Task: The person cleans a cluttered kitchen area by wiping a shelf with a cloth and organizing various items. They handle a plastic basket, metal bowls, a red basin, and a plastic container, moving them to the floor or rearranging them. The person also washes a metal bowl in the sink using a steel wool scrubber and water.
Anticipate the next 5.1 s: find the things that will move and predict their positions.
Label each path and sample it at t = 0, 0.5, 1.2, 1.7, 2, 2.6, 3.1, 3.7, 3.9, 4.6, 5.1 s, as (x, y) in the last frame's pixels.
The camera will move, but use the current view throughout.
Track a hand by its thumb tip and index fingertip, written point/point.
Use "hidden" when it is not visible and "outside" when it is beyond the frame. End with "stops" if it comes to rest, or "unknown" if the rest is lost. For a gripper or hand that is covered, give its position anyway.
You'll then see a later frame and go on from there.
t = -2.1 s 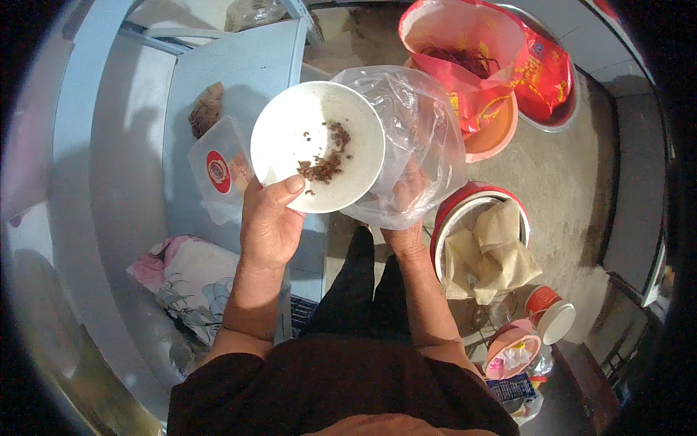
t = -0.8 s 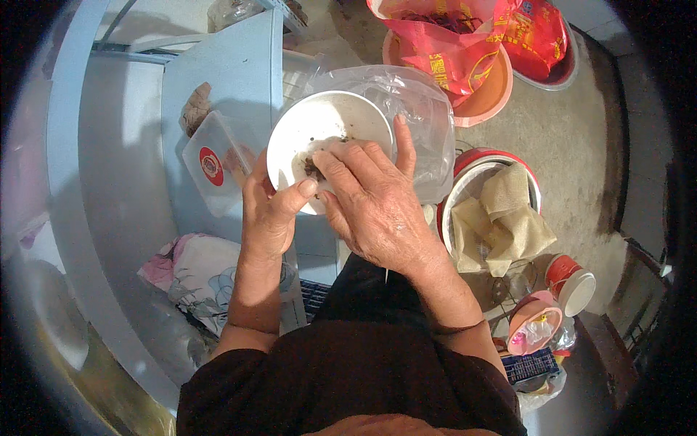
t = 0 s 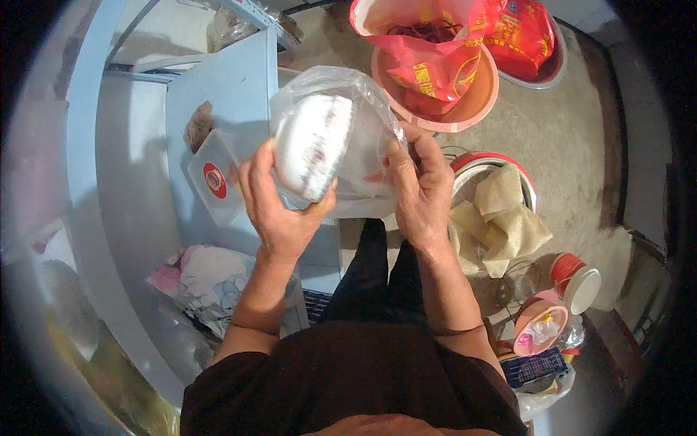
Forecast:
white ceramic bowl: (313, 146) (292, 143) (280, 146) (296, 155) (342, 208) (490, 269) (512, 307) (520, 326) (527, 326) (556, 326) (566, 326)
clear plastic bag: (359, 142) (356, 151) (349, 116) (372, 134) (420, 160) (316, 144) (199, 78) (190, 74) (205, 70) (194, 71) (194, 71)
left hand: (330, 181)/(277, 144) (291, 173)/(262, 143) (282, 174)/(249, 147) (284, 184)/(262, 159) (319, 235)/(311, 198) (197, 179)/(199, 170) (156, 105)/(157, 108) (173, 101)/(150, 123) (208, 119)/(181, 121) (385, 233)/(378, 220) (487, 242)/(461, 202)
right hand: (391, 147)/(390, 133) (401, 144)/(395, 124) (357, 192)/(340, 157) (350, 224)/(324, 187) (392, 204)/(391, 188) (520, 273)/(501, 268) (522, 324)/(512, 323) (517, 345)/(511, 339) (522, 343)/(519, 337) (548, 343)/(546, 338) (561, 342)/(558, 339)

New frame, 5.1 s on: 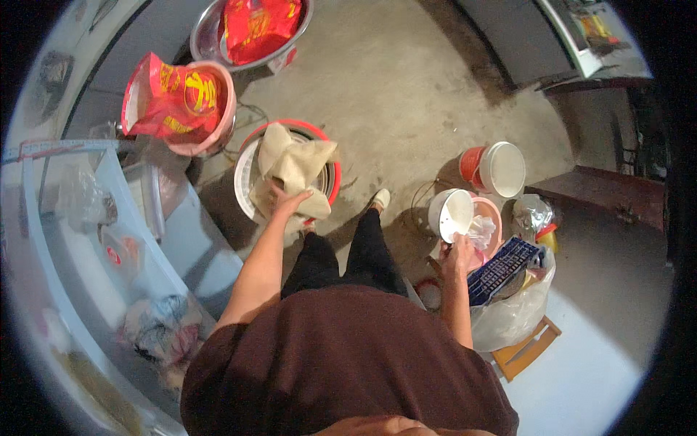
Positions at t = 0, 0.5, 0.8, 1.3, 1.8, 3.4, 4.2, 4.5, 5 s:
white ceramic bowl: (452, 215) (473, 210) (474, 204) (480, 195) (519, 179) (576, 62) (593, 56) (592, 49) (588, 42)
beige mesh cloth: (292, 169) (270, 187) (252, 222) (228, 203) (306, 104) outside outside outside (558, 28)
left hand: (309, 195)/(267, 180) (257, 212)/(256, 209) (215, 241)/(210, 230) (151, 257)/(144, 234) (185, 133)/(183, 114) outside unknown
right hand: (459, 233)/(454, 232) (477, 227)/(470, 229) (478, 220)/(470, 221) (482, 212)/(477, 213) (513, 198)/(508, 194) (574, 77)/(571, 73) (591, 68)/(588, 66) (592, 61)/(589, 60) (587, 53)/(586, 53)

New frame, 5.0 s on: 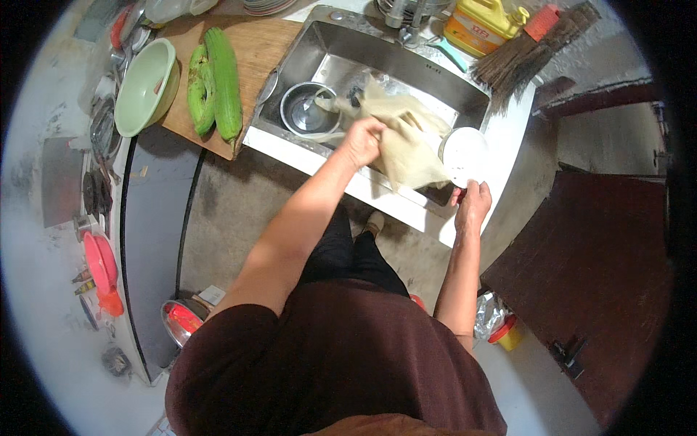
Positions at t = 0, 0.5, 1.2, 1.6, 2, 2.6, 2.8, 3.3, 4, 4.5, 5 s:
white ceramic bowl: (464, 156) (429, 112) (403, 89) (405, 98) (409, 86) stops
beige mesh cloth: (401, 140) (387, 150) stops
small stainless steel bowl: (309, 109) (309, 109) (320, 117) (320, 111) (330, 106) (375, 112) (388, 117) (386, 107) (380, 92) (377, 94) (373, 72)
steel wool scrubber: (355, 98) (355, 98) (355, 98) (355, 98) (355, 98) (355, 98) (376, 101) (346, 67) (402, 42) (355, 41) (381, 88)
curved metal faucet: (414, 20) (414, 20) (414, 20) (414, 20) (414, 20) (414, 20) (414, 20) (414, 20) (397, 14) (405, 2) (405, 2)
left hand: (382, 123)/(391, 116) (364, 121)/(355, 121) (308, 94)/(311, 92) (301, 91)/(300, 100) (305, 98)/(301, 97) (364, 97)/(368, 84) (375, 111)/(381, 98) (354, 63)/(356, 64) (379, 51)/(404, 33) (363, 55)/(362, 24) (388, 85)/(395, 67)
right hand: (471, 181)/(469, 185) (450, 146)/(444, 148) (418, 112)/(415, 118) (417, 115)/(422, 125) (415, 115)/(431, 111) (414, 137)/(406, 135) (427, 145)/(419, 141) (423, 135)/(415, 129) (419, 111)/(409, 107) (413, 109)/(402, 103) (414, 89)/(401, 83)

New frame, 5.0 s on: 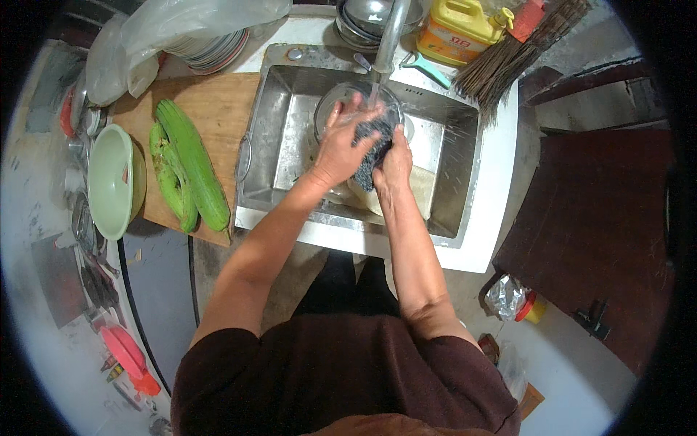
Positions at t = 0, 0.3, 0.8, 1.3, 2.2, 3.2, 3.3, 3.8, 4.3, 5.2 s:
small stainless steel bowl: (357, 122) (364, 138) (361, 149) (363, 167) (358, 126) (357, 125) (347, 130) (346, 132) (351, 147) (353, 132)
steel wool scrubber: (372, 144) (350, 130) (372, 144) (375, 144) (307, 133) (320, 154) (296, 143) (319, 154) (349, 174) (366, 173)
left hand: (377, 134)/(380, 111) (348, 117)/(340, 101) (373, 124)/(366, 88) (378, 158)/(386, 118) (306, 121)/(328, 117) (317, 142)/(320, 137) (299, 134)/(305, 131) (335, 159)/(318, 137) (349, 184)/(348, 154) (358, 181)/(374, 169)
right hand: (403, 127)/(386, 120) (400, 138)/(388, 133) (379, 149)/(375, 145) (389, 145)/(383, 141) (408, 129)/(392, 127) (393, 144)/(381, 132) (395, 140)/(379, 128) (384, 133)/(361, 137) (380, 155)/(383, 134) (380, 143)/(383, 133)

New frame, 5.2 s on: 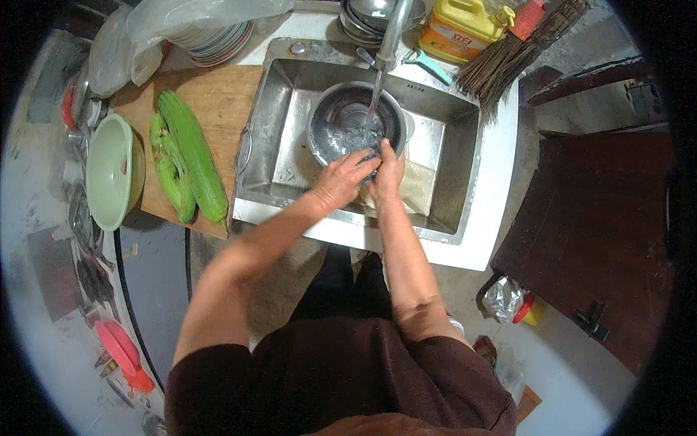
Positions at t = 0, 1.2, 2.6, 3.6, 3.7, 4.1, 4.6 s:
small stainless steel bowl: (355, 126) (345, 142) (355, 158) (448, 155) (459, 159) (463, 168) (421, 154)
steel wool scrubber: (368, 166) (362, 179) (381, 158) (354, 189) stops
curved metal faucet: (394, 33) (394, 33) (394, 33) (384, 48) (400, 51) (438, 39) (402, 23)
left hand: (360, 175)/(375, 163) (360, 193)/(367, 162) (382, 165)/(389, 149) (355, 50)/(358, 44) (357, 56)/(358, 46) (386, 81)/(391, 59) (362, 160)/(356, 119)
right hand: (382, 138)/(386, 129) (381, 145)/(384, 138) (397, 151)/(390, 148) (460, 172)/(468, 157) (476, 184)/(484, 161) (488, 197)/(498, 166) (448, 158)/(439, 137)

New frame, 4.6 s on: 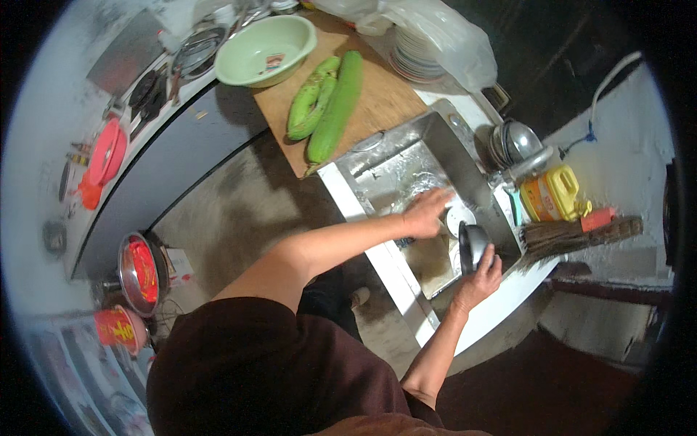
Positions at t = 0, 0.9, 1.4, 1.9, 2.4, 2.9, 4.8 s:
small stainless steel bowl: (473, 249) (319, 215) (210, 230) (192, 265) (173, 331) (161, 373) (153, 371)
left hand: (435, 220)/(455, 194) (301, 196)/(307, 187) (193, 234)/(189, 223) (182, 283)/(181, 276) (171, 341)/(163, 335) (163, 381)/(164, 375) (175, 397)/(177, 396)
right hand: (485, 266)/(493, 247) (350, 240)/(350, 208) (227, 228)/(232, 203) (203, 258)/(204, 241) (172, 318)/(167, 310) (155, 368)/(156, 359) (148, 358)/(139, 359)

